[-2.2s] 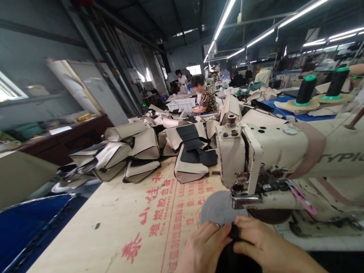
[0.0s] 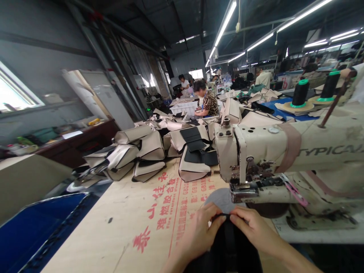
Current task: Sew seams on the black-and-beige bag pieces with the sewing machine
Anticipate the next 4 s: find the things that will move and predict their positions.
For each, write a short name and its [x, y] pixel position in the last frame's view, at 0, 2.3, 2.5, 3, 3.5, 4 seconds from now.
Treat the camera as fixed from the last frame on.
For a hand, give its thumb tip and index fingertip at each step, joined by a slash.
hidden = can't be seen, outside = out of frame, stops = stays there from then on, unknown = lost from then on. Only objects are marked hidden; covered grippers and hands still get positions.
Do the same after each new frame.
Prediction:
black-and-beige bag with buckle strap: [226, 250] [191, 225] [185, 222] [188, 224] [184, 217] [185, 218]
left hand: [225, 216]/[228, 220] [233, 217]/[227, 204] [235, 193]/[222, 194] [227, 190]/[227, 197] [225, 186]/[228, 198] [225, 186]/[228, 198]
right hand: [231, 216]/[231, 224] [236, 191]/[228, 196] [236, 192]/[228, 195] [237, 191]/[228, 194] [236, 191]/[234, 189] [235, 191]/[233, 189]

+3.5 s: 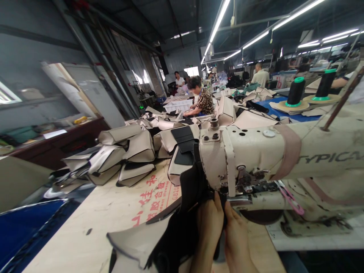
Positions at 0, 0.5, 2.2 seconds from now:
right hand: [227, 202]/[226, 199] [227, 202]/[225, 199] [249, 223]/[251, 232]

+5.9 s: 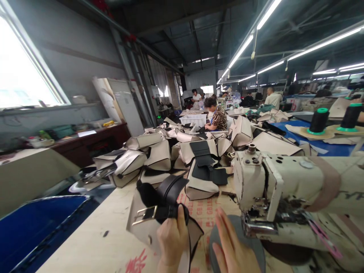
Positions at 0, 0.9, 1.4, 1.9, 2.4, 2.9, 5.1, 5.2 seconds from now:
black-and-beige bag with buckle strap: [161, 224] [187, 242] outside outside outside outside [200, 239] [198, 238]
right hand: [221, 250]/[213, 228] [195, 261]/[183, 243] [201, 252]/[186, 230] [271, 269]/[257, 252] [271, 260]/[267, 265] [267, 256]/[261, 252] [250, 226]/[242, 226] [252, 227]/[244, 226]

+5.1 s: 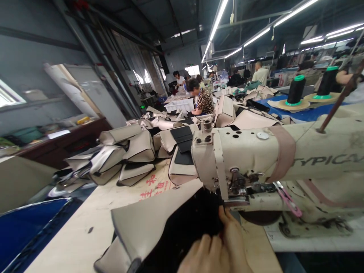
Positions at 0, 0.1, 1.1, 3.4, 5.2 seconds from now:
black-and-beige bag with buckle strap: [165, 231] [164, 231] [169, 235] [169, 243] [166, 236]
left hand: [213, 232]/[219, 231] [217, 235]/[219, 229] [217, 197]/[216, 206] [217, 197]/[208, 210] [214, 191]/[209, 202]
right hand: [220, 208]/[214, 208] [221, 208]/[216, 208] [221, 202]/[217, 201] [340, 223]/[333, 211] unknown

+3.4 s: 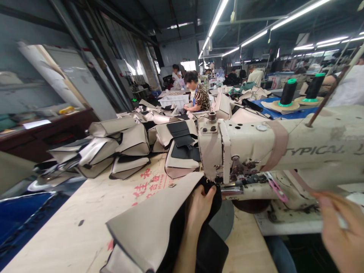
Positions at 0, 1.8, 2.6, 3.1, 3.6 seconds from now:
black-and-beige bag with buckle strap: [168, 227] [164, 222] [164, 217] [193, 212] [170, 235]
left hand: [213, 186]/[204, 198] [210, 181]/[206, 191] [215, 219]/[215, 209] [206, 192]/[211, 182] [172, 237]/[176, 227]

